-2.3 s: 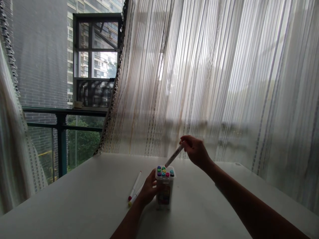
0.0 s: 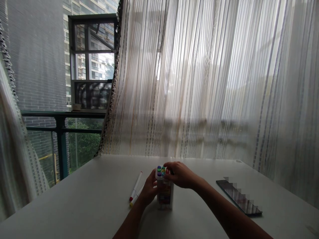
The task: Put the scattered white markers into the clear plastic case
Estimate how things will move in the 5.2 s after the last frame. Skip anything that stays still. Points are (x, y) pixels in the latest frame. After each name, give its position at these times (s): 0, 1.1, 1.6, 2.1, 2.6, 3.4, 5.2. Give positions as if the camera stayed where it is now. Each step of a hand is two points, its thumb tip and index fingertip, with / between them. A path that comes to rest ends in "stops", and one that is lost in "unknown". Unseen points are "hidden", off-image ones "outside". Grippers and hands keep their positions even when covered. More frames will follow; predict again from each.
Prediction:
left hand: (166, 184)/(164, 171) (167, 184)/(165, 172) (166, 183)/(164, 171) (166, 184)/(164, 171) (166, 185)/(164, 171) (167, 185)/(165, 171) (149, 168)/(149, 167)
right hand: (164, 175)/(161, 169) (169, 170)/(165, 171) (168, 170)/(167, 174) (169, 173)/(166, 175) (168, 173)/(165, 172) (167, 173)/(164, 171) (165, 204)/(166, 190)

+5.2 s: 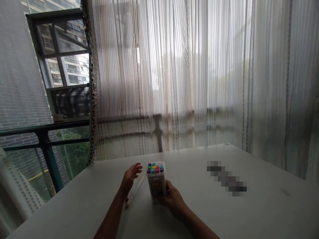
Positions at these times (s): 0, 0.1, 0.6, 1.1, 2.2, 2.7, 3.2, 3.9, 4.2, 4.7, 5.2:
white marker with yellow cap: (136, 191) (136, 191) (136, 185) (139, 186) (153, 156) (155, 161) (152, 154) (156, 167) hidden hidden hidden
left hand: (139, 167)/(141, 166) (140, 178)/(137, 177) (136, 187)/(135, 186) (139, 189)/(140, 187) (155, 153)/(152, 146) (157, 158)/(157, 151) (152, 147)/(149, 141) (159, 163)/(158, 164) stops

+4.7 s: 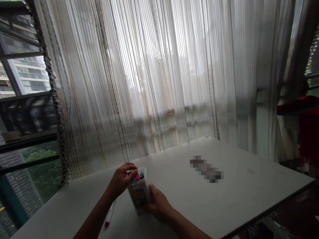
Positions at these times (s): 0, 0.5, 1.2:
left hand: (138, 169)/(139, 172) (138, 169)/(138, 172) (140, 170)/(143, 167)

